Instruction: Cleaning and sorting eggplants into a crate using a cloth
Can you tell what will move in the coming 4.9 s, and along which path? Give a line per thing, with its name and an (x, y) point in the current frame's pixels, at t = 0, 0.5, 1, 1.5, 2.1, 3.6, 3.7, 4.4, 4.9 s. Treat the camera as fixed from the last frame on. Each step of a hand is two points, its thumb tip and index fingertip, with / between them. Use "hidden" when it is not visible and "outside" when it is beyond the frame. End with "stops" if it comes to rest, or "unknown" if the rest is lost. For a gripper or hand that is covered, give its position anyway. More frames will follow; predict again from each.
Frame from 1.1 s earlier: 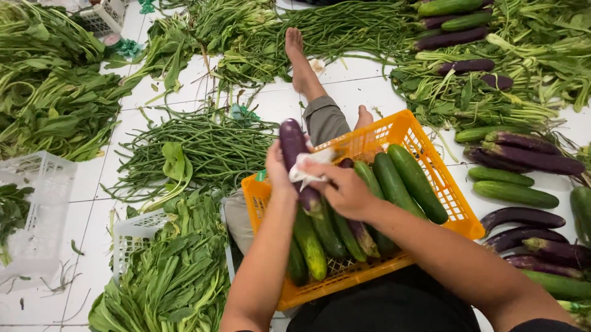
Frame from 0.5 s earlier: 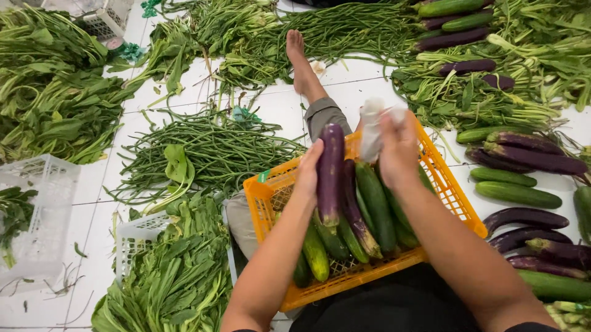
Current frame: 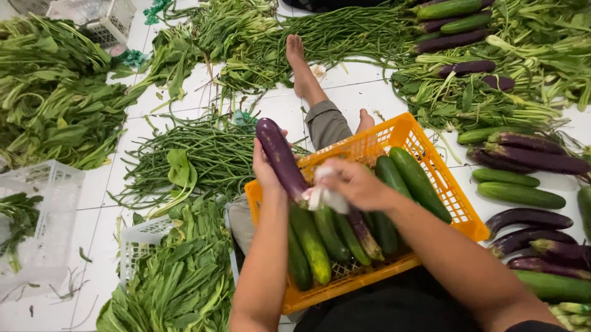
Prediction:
long purple eggplant: (283, 162) (326, 173) (293, 163) (321, 174) (310, 170) (275, 160) (287, 163) (279, 161) (332, 174)
white cloth: (324, 192) (353, 147) (335, 186) (324, 153) (336, 172) (305, 193) (323, 173) (311, 192) (359, 133)
left hand: (257, 139)/(279, 133) (309, 142)/(312, 142) (277, 137)/(291, 135) (312, 141)/(319, 144) (291, 138)/(316, 141) (251, 139)/(278, 130) (262, 139)/(284, 131) (259, 141)/(276, 136) (319, 140)/(320, 139)
right hand: (322, 176)/(319, 181) (356, 132)/(356, 126) (332, 163)/(330, 162) (324, 164)/(320, 150) (336, 170)/(324, 154) (318, 199)/(309, 201) (330, 186)/(326, 178) (318, 201)/(305, 190) (344, 143)/(357, 127)

